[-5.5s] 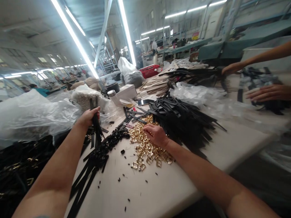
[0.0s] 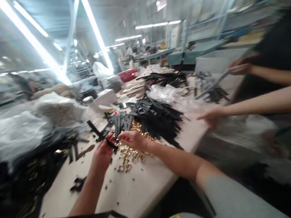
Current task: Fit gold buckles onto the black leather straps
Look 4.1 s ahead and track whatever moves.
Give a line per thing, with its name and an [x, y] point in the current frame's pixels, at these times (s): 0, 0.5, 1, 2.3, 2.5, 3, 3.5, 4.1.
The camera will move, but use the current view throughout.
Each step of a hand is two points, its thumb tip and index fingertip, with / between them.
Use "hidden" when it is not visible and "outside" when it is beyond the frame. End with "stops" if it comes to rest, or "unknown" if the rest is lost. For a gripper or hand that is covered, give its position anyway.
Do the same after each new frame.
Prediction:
short black leather strap: [102, 136] [105, 147] [110, 153] [104, 160] [116, 140] [121, 138] [116, 148] [119, 152]
left hand: [107, 138]/[111, 135] [107, 147]/[108, 146] [98, 157]/[97, 154] [85, 161]/[79, 160] [107, 156]/[107, 155] [120, 157]/[121, 155] [110, 156]/[110, 155] [112, 157]/[111, 155]
right hand: [118, 144]/[116, 141] [117, 146]/[115, 146] [121, 146]/[122, 147] [115, 168]/[114, 171] [119, 142]/[112, 153] [118, 142]/[113, 146] [118, 151]/[120, 149] [118, 156]/[116, 152]

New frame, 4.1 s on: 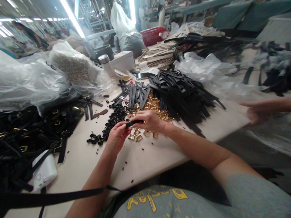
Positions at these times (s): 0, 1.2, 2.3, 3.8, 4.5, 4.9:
short black leather strap: [135, 122] [135, 123] [133, 123] [141, 121] stops
small black keeper loop: hidden hidden [103, 125] [127, 121] [126, 122] [129, 122]
left hand: [127, 125]/[126, 123] [126, 124]/[131, 131] [105, 125]/[105, 126] [130, 124]/[126, 125] [129, 122]/[127, 121] [128, 122]/[127, 123]
right hand: [133, 126]/[131, 122] [135, 124]/[136, 124] [135, 124]/[140, 125] [133, 124]/[136, 124] [134, 120]/[137, 120] [133, 123]/[136, 123]

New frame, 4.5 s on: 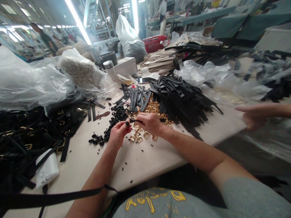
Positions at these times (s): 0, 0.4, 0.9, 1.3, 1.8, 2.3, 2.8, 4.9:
short black leather strap: [142, 122] [142, 123] [143, 122] [134, 122] [136, 125] [135, 116] [135, 117] [135, 126]
gold buckle: hidden hidden hidden hidden hidden [132, 138] [132, 135] [130, 125]
left hand: [129, 124]/[128, 123] [129, 124]/[128, 125] [130, 125]/[128, 125] [129, 125]/[126, 125] [130, 125]/[131, 129] [130, 139]/[128, 136] [131, 135]/[132, 137] [130, 129]/[132, 126]
right hand: [135, 122]/[137, 122] [134, 125]/[136, 125] [133, 127]/[130, 119] [134, 124]/[131, 114] [134, 127]/[135, 125] [141, 117]/[138, 116] [137, 119]/[137, 119] [135, 129]/[138, 133]

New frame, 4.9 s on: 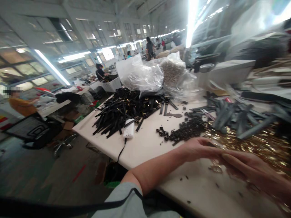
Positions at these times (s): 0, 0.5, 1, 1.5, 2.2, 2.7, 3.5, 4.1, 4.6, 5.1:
short black leather strap: [223, 151] [223, 150] [214, 146] [214, 145] [223, 151] [224, 156] [226, 143] [239, 125] [243, 125] [230, 124]
gold buckle: [218, 147] [223, 152] [216, 147] [218, 147] [222, 150] [219, 155] [222, 148] [233, 143] [244, 140] [237, 139]
small black keeper loop: hidden hidden hidden hidden hidden hidden hidden hidden [184, 108] [197, 113]
left hand: [222, 153]/[217, 149] [227, 155]/[221, 151] [216, 146]/[210, 142] [222, 149]/[213, 145] [225, 152]/[218, 144] [225, 160]/[217, 155] [223, 149]/[216, 147] [228, 153]/[223, 149] [184, 110]/[185, 109] [198, 114]/[195, 113]
right hand: [222, 155]/[218, 161] [222, 156]/[228, 167] [223, 154]/[220, 158] [218, 152]/[219, 157] [223, 152]/[224, 157] [223, 158]/[227, 162] [219, 151]/[213, 145] [234, 146]/[223, 144] [245, 140]/[236, 145] [237, 141]/[237, 149]

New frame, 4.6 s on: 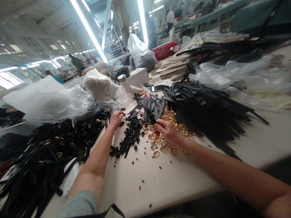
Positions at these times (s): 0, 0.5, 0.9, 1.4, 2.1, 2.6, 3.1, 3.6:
short black leather strap: [150, 114] [145, 117] [140, 125] [139, 126] [145, 138] [138, 129] [137, 134] [137, 132]
gold buckle: [154, 124] [152, 125] [148, 133] [147, 134] [148, 139] [148, 136] stops
small black keeper loop: [122, 114] [130, 116] [138, 138] [142, 137] [145, 138] [145, 134] hidden hidden
left hand: [123, 117]/[124, 115] [131, 117]/[130, 115] [142, 140]/[137, 140] [142, 139]/[140, 139] [149, 141]/[145, 138] [138, 134]/[137, 134] [145, 137]/[143, 137] [144, 138]/[145, 137]
right hand: [153, 125]/[154, 129] [152, 127]/[156, 132] [148, 136]/[151, 140] [147, 138]/[149, 141] [150, 142]/[149, 145] [148, 140]/[150, 144] [148, 139]/[149, 142] [147, 139]/[147, 140]

